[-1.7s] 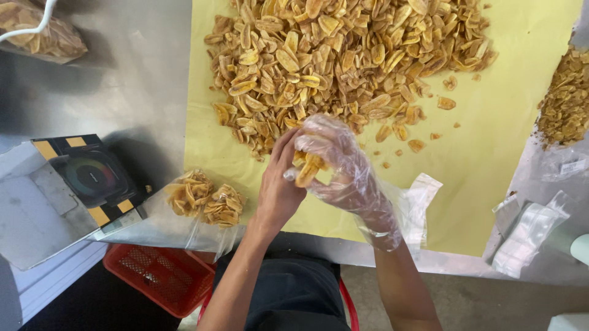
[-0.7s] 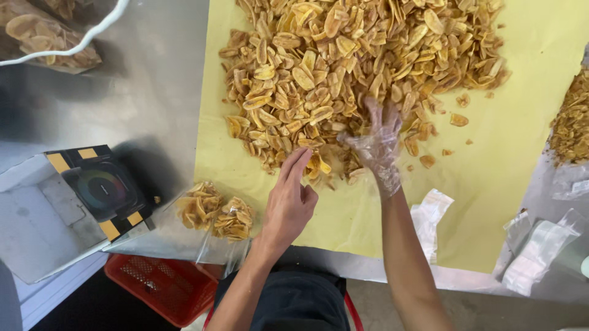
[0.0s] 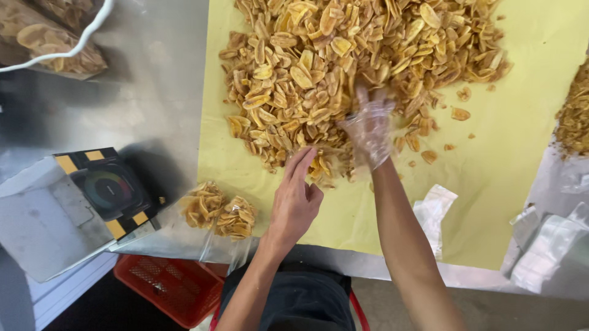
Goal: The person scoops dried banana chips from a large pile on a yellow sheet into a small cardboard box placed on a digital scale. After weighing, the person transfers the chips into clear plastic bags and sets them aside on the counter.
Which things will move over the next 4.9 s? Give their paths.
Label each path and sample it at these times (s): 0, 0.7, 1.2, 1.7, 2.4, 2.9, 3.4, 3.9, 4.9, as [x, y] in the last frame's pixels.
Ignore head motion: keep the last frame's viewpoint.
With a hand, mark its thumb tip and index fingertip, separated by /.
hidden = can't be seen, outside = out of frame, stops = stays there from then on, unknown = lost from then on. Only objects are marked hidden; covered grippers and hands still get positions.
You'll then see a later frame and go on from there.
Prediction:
clear plastic bag of banana chips: [319, 166] [325, 164] [308, 169] [306, 171] [312, 177] [309, 188] [321, 225] [297, 229] [202, 170]
handful of banana chips: [370, 106] [393, 142] [320, 162] hidden hidden hidden hidden hidden hidden
left hand: [313, 188]/[312, 150] [323, 180]/[317, 136] [309, 187]/[295, 142] [296, 197]/[295, 153] [305, 195]/[299, 152] [295, 222]/[299, 178] [307, 274]/[312, 235] [289, 266]/[306, 243] [194, 201]/[190, 188]
right hand: [342, 120]/[370, 84] [377, 133]/[406, 132] [312, 182]/[316, 155] [337, 156]/[367, 132] [306, 189]/[316, 168] [335, 197]/[335, 191] [361, 235]/[368, 240] [331, 253]/[339, 250] [379, 275]/[386, 275]

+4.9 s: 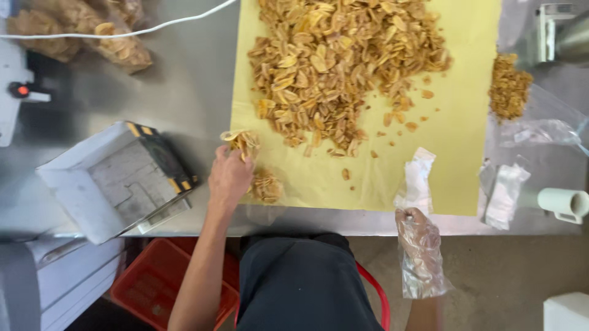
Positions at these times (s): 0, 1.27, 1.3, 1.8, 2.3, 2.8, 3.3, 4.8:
clear plastic bag of banana chips: [243, 144] [254, 151] stops
empty clear plastic bag: hidden [435, 182] [436, 182] [424, 182] [405, 196] [416, 203] [423, 206] [439, 197]
left hand: [248, 159]/[240, 153] [419, 190]/[405, 174] [425, 190]/[408, 175] [407, 189]/[401, 184] [404, 189]/[400, 184] [411, 189]/[413, 188] [416, 191]/[417, 193] [421, 195]/[432, 185]
right hand: [399, 211]/[404, 213] [437, 188]/[436, 183] [437, 190]/[434, 185] [439, 197]/[431, 193] [420, 196]/[419, 190] [420, 191]/[424, 187] [428, 199]/[435, 192] [449, 229]/[450, 212]

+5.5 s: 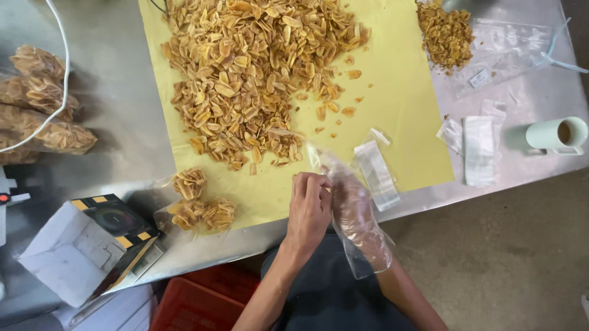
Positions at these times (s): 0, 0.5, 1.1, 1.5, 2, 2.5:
empty clear plastic bag: [322, 165] [327, 147] [307, 152] [271, 166] [269, 164] [285, 117]
left hand: [324, 190]/[325, 183] [344, 192]/[344, 178] [313, 182]/[314, 174] [270, 199]/[279, 187] [258, 200]/[258, 174] [282, 136]/[273, 108]
right hand: [335, 183]/[326, 171] [340, 165]/[345, 137] [324, 166]/[317, 147] [370, 75]/[379, 70] [289, 54]/[312, 21] [302, 98]/[308, 99]

